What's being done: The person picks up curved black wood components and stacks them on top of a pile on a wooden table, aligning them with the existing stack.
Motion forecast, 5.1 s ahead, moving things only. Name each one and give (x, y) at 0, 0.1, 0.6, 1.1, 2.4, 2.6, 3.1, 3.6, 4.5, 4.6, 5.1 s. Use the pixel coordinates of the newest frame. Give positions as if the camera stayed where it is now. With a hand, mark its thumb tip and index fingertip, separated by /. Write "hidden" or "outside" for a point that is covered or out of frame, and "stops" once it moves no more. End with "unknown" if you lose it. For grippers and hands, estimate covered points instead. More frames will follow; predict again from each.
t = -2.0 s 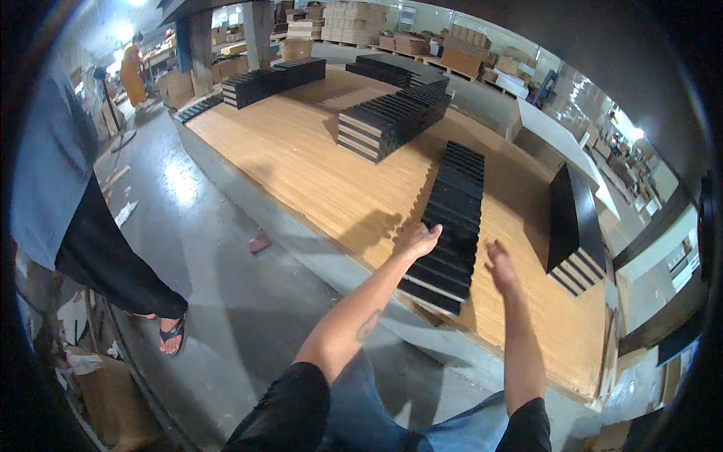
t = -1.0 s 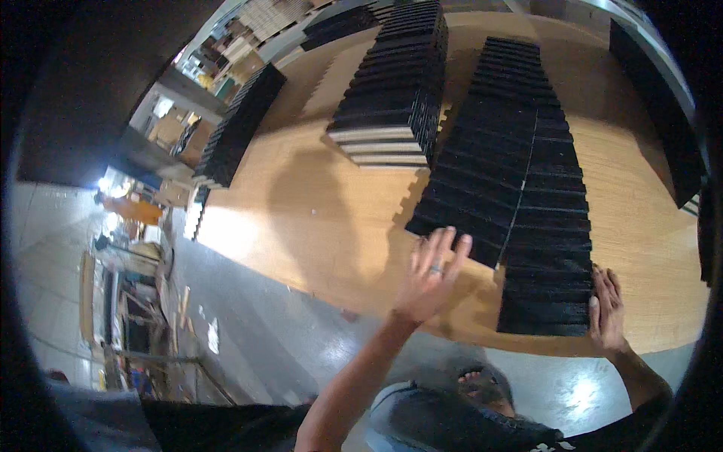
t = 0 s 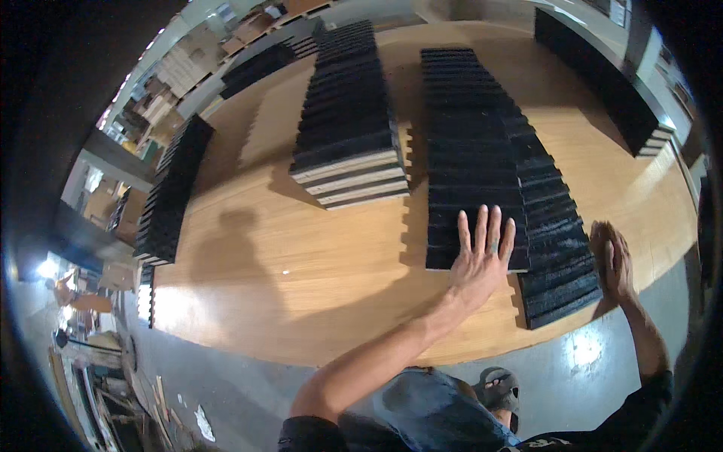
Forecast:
black ribbed wood panel: (469, 147) (474, 151) (498, 148) (476, 151) (378, 65) (363, 60) (377, 66) (350, 69) (364, 58) (359, 61) (337, 84)
left hand: (492, 261)/(509, 220) (492, 259)/(512, 218) (546, 275)/(550, 199) (543, 333)/(530, 261) (313, 133)/(321, 108) (304, 119)/(314, 97) (310, 108)/(326, 91) (283, 111)/(292, 91) (311, 98)/(307, 97) (303, 102)/(294, 103) (299, 141)/(311, 142)
right hand: (608, 242)/(607, 226) (609, 237)/(609, 224) (574, 284)/(555, 265) (496, 297)/(478, 282) (404, 64)/(408, 57) (379, 51)/(386, 41) (401, 59)/(403, 64) (365, 51)/(365, 56) (397, 44)/(390, 46) (391, 46)/(391, 49) (403, 114)/(413, 109)

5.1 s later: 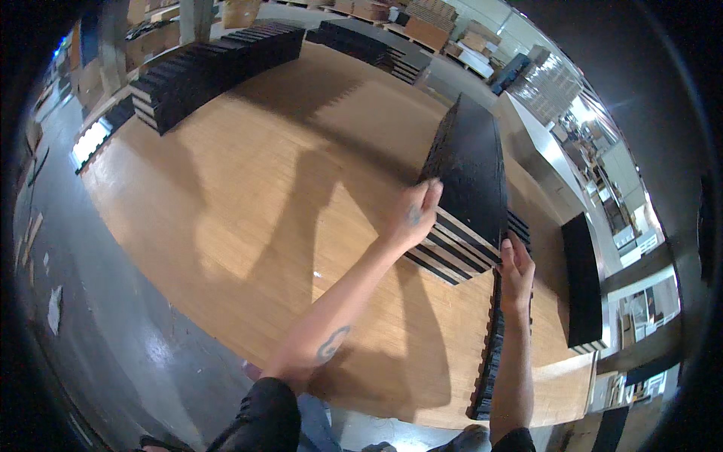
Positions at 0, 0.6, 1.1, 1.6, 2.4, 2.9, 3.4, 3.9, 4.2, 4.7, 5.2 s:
black ribbed wood panel: (472, 164) (480, 169) (484, 172) (478, 172) stops
left hand: (439, 186)/(432, 189) (432, 220)/(431, 206) (430, 218)/(427, 202) (433, 218)/(432, 205) (443, 220)/(443, 203) (439, 214)/(438, 200) (438, 213)/(437, 203) (437, 215)/(434, 201) (437, 223)/(435, 204) stops
right hand: (507, 240)/(504, 235) (509, 264)/(505, 255) (499, 262)/(496, 257) (505, 263)/(502, 257) (515, 265)/(507, 258) (513, 264)/(508, 257) (511, 262)/(505, 258) (508, 264)/(505, 256) stops

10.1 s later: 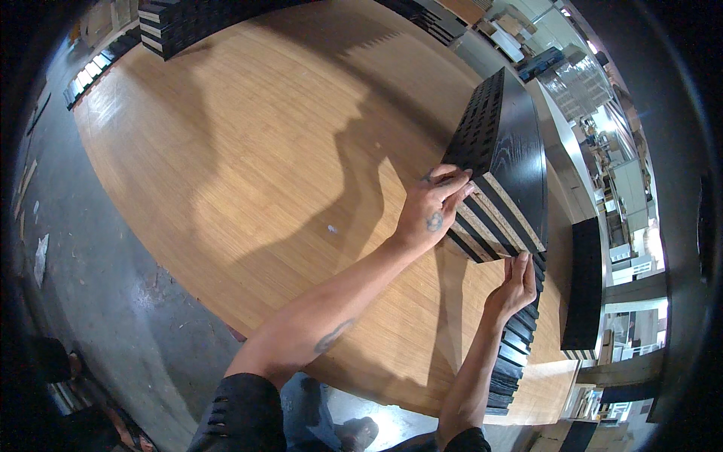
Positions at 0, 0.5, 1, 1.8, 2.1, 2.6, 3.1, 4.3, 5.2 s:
left hand: (471, 190)/(470, 176) (468, 187)/(468, 174) (467, 188)/(467, 175) (448, 200)/(434, 184) (421, 185)/(402, 166) (402, 167)/(386, 150) (506, 223)/(503, 172) (519, 230)/(524, 213) (477, 384)/(463, 375)
right hand: (527, 256)/(524, 247) (526, 255)/(524, 246) (521, 254)/(522, 246) (487, 250)/(507, 245) (474, 241)/(484, 233) (467, 243)/(481, 232) (513, 370)/(531, 367) (505, 370)/(516, 366) (492, 378)/(502, 372)

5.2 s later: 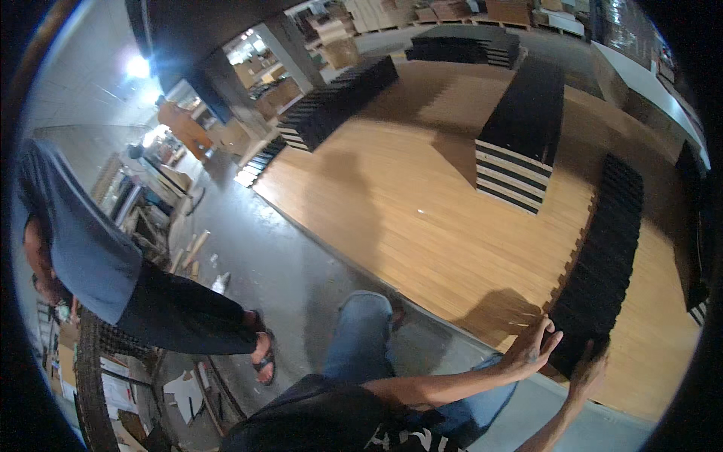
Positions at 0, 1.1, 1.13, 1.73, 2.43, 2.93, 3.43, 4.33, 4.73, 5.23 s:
black ribbed wood panel: (604, 260) (582, 302) (577, 304) (376, 284) (310, 138) (316, 139) (302, 129) (334, 80) (331, 90) (320, 98)
left hand: (554, 330)/(544, 325) (473, 407)/(469, 393) (462, 412)/(460, 395) (242, 363)/(279, 346) (253, 237)/(305, 217) (278, 183)/(298, 174) (264, 153)/(291, 140) (319, 189)/(327, 180) (323, 194)/(333, 185) (313, 194)/(319, 186)
right hand: (590, 339)/(606, 334) (570, 387)/(552, 387) (572, 380)/(551, 378) (447, 317)/(429, 284) (297, 151)/(275, 157) (339, 156)/(360, 139) (326, 142)/(344, 138) (356, 77)/(357, 76) (354, 82)/(354, 82) (334, 80)/(341, 80)

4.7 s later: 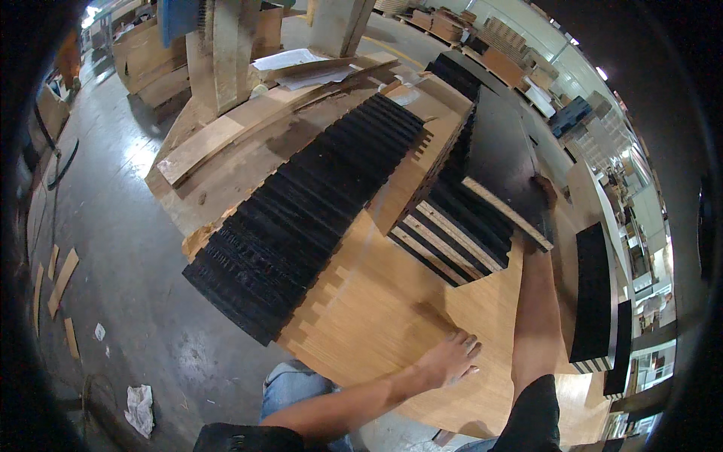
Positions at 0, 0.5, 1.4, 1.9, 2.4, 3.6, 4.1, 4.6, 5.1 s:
black ribbed wood panel: (505, 158) (484, 154) (496, 164) (499, 171) stops
left hand: (476, 368)/(476, 345) (462, 367)/(464, 350) (450, 206)/(446, 192) (452, 215)/(448, 195) (445, 216)/(446, 193) (453, 205)/(449, 186) (452, 209)/(446, 186) stops
right hand: (541, 182)/(534, 176) (534, 163)/(533, 165) (528, 257)/(522, 256) (526, 274)/(525, 270) (521, 272)/(518, 273) (506, 260)/(519, 261) (504, 261)/(507, 259) (507, 261)/(508, 259) (512, 265)/(514, 263)

